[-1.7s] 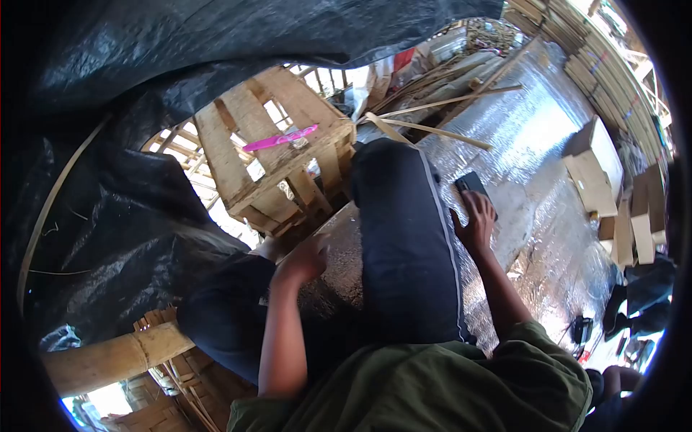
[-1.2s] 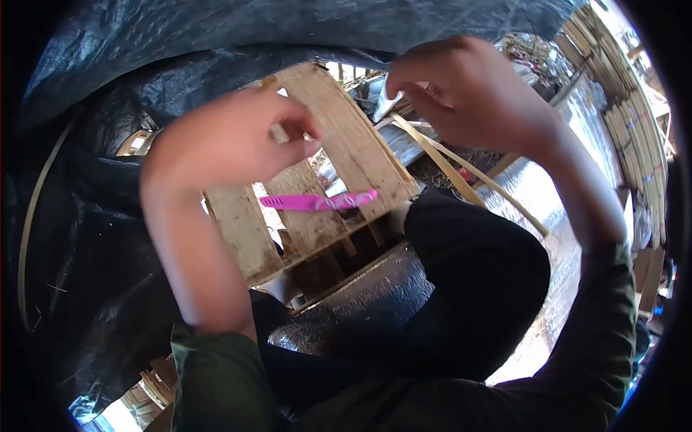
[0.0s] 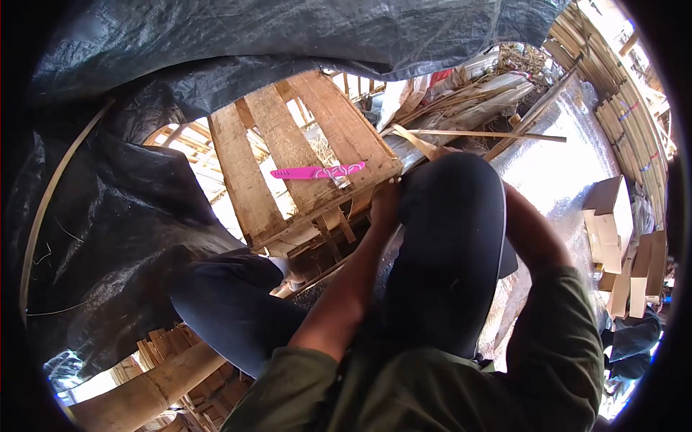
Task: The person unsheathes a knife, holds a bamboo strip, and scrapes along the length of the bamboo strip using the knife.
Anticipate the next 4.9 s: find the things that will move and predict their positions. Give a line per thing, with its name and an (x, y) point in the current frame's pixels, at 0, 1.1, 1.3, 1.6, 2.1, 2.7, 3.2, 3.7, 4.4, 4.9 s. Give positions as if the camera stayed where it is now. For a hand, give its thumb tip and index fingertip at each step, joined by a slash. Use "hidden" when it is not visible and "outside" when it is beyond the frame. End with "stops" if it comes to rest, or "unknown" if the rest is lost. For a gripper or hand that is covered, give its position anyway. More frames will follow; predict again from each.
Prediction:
long flat bamboo strip: (424, 146) (510, 107) (507, 99) (516, 101) (389, 107) (263, 143) (259, 149) stops
left hand: (403, 189)/(398, 189) (223, 271)/(224, 255) (246, 277)/(243, 246) (256, 286)/(253, 252) (291, 206)/(301, 126) (189, 224)/(194, 208) (207, 298)/(212, 288) (230, 293)/(234, 283) (318, 428)/(331, 404) (282, 269)/(299, 236)
right hand: (441, 174)/(434, 161) (641, 196)/(641, 175) (643, 201)/(642, 179) (654, 219)/(652, 195) (604, 176)/(610, 149) (393, 108)/(377, 96) (283, 228)/(293, 227) (290, 278)/(291, 275) (317, 294)/(311, 280) (405, 216)/(403, 212)

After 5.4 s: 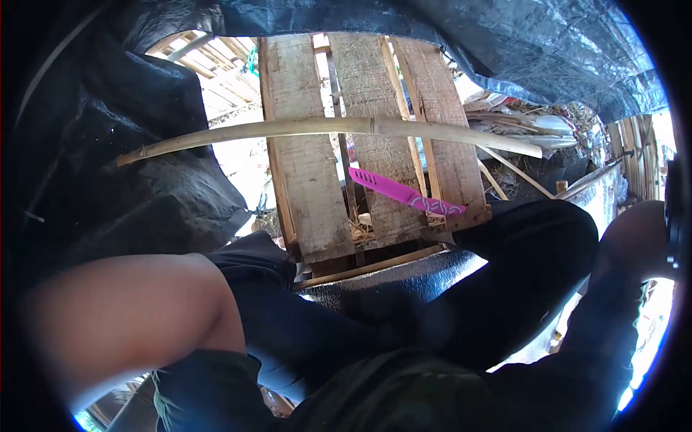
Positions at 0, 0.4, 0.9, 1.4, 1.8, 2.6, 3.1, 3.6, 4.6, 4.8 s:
long flat bamboo strip: (337, 125) (337, 125) (337, 125) (337, 125) (337, 125) (333, 126) (330, 146) (289, 144) (347, 134) (358, 141)
knife with pink patterned handle: (428, 203) (428, 203) (428, 203) (428, 203) (428, 203) (401, 190) (477, 139) (433, 125) (487, 85) (450, 120)
pink plastic knife sheath: (383, 186) (383, 186) (383, 186) (383, 186) (383, 186) (373, 180) (428, 115) (381, 126) (458, 72) (411, 121)
right hand: (439, 239)/(431, 230) (467, 307)/(452, 288) (433, 264)/(431, 258) (425, 249)/(426, 247) (426, 256)/(423, 255) (414, 207)/(411, 184) (462, 169)/(472, 139) (430, 140)/(436, 127) (479, 110)/(483, 90) (446, 146)/(447, 121)

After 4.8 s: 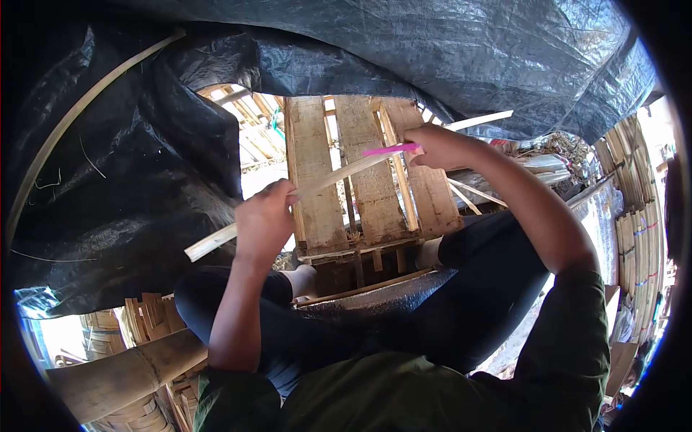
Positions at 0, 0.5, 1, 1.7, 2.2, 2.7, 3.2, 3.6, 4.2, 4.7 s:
long flat bamboo strip: (351, 168) (363, 176) (367, 162) (345, 172) (322, 174) stops
knife with pink patterned handle: (413, 147) (420, 148) (416, 138) (387, 160) (363, 177) (353, 146) (220, 301) (225, 337) (226, 341) (342, 184)
pink plastic knife sheath: (386, 150) (395, 155) (388, 134) (362, 166) (335, 198) (279, 242) (157, 410) hidden hidden hidden
left hand: (287, 195)/(289, 194) (293, 217)/(286, 212) (283, 196)/(289, 181) (289, 214)/(288, 184) (324, 196)/(327, 199) (274, 251)/(279, 251) (155, 426)/(153, 416) (142, 372)/(138, 368) (127, 355)/(121, 347) (185, 418)/(177, 404)
right hand: (413, 166)/(413, 149) (420, 151)/(423, 147) (410, 154)/(417, 139) (391, 161)/(390, 156) (373, 178)/(351, 170) (364, 140)/(353, 138) (233, 296)/(219, 305) (239, 333)/(225, 341) (250, 346)/(231, 343) (367, 189)/(357, 190)

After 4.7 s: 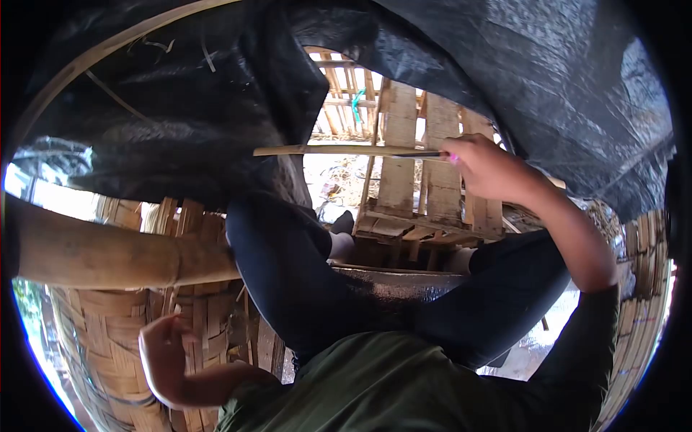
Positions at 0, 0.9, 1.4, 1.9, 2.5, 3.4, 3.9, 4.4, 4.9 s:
long flat bamboo strip: (405, 152) (438, 154) (446, 153) (460, 161) (464, 164) (461, 156) stops
knife with pink patterned handle: (438, 154) (469, 155) (489, 154) (502, 138) (498, 171) (494, 163) (479, 156) stops
left hand: (181, 329)/(179, 313) (328, 153)/(334, 152) (345, 158)/(338, 157) (385, 168)/(374, 171) (392, 169)/(378, 172) (384, 157)/(371, 159) (387, 159)/(371, 161) (395, 163)/(382, 164) (387, 160)/(375, 161)
right hand: (459, 162)/(451, 161) (469, 171)/(471, 159) (491, 158)/(498, 157) (501, 147)/(500, 150) (501, 171)/(499, 193) (491, 166)/(488, 185) (482, 162)/(479, 179) stops

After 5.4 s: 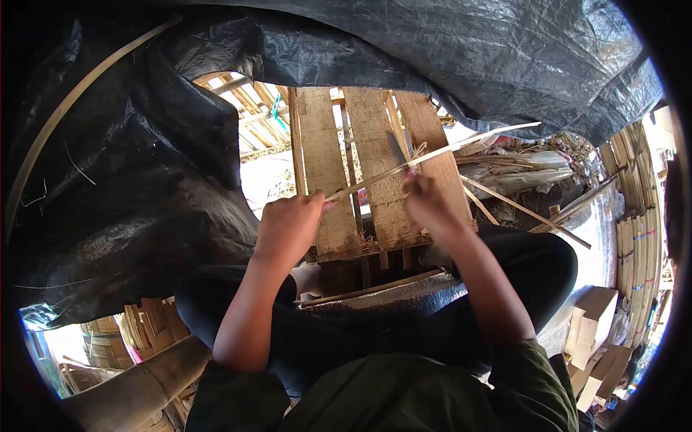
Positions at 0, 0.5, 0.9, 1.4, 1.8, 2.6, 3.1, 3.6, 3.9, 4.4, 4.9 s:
long flat bamboo strip: (405, 166) (410, 167) (409, 167) (409, 165) (414, 168) (414, 172) (424, 169) (419, 175) (418, 175) (373, 189) (390, 172)
knife with pink patterned handle: (405, 167) (447, 150) (429, 161) (411, 165) (423, 167) (406, 166) (390, 170) (384, 178) (380, 176) (377, 173) (409, 159)
thin bamboo shaving: hidden hidden hidden hidden hidden (353, 176) (357, 202) (319, 170) (214, 149) hidden hidden
left hand: (327, 207)/(312, 211) (326, 208)/(312, 212) (329, 209)/(312, 212) (324, 207)/(310, 208) (334, 208)/(320, 211) (335, 214)/(318, 215) (352, 212)/(349, 200) (332, 198)/(327, 196) (231, 176)/(218, 162) (286, 228)/(276, 233) (282, 234)/(271, 230)
right hand: (405, 178)/(406, 193) (429, 164)/(425, 180) (433, 163)/(426, 172) (415, 175)/(405, 189) (419, 176)/(410, 186) (402, 176)/(409, 174) (387, 187)/(395, 177) (383, 196)/(392, 185) (381, 195)/(391, 185) (387, 193)/(390, 173) (421, 158)/(419, 153)

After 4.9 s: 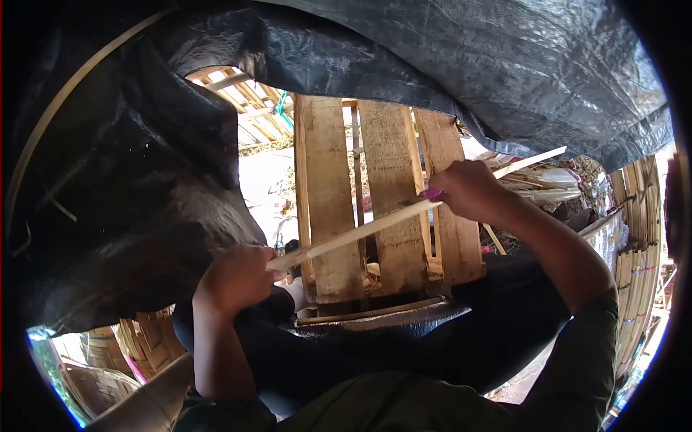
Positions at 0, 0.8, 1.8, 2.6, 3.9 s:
long flat bamboo strip: (405, 214) (396, 217) (382, 192) (405, 191) (402, 201)
knife with pink patterned handle: (426, 195) (451, 146) (444, 146) (458, 166) (424, 189)
left hand: (281, 274)/(269, 267) (312, 255)/(305, 264) (233, 274)/(231, 281) (314, 231)/(307, 237) (315, 236)/(309, 243)
right hand: (439, 196)/(439, 189) (456, 162)/(457, 154) (449, 156)/(448, 164) (453, 169)/(449, 195) (422, 200)/(419, 217)

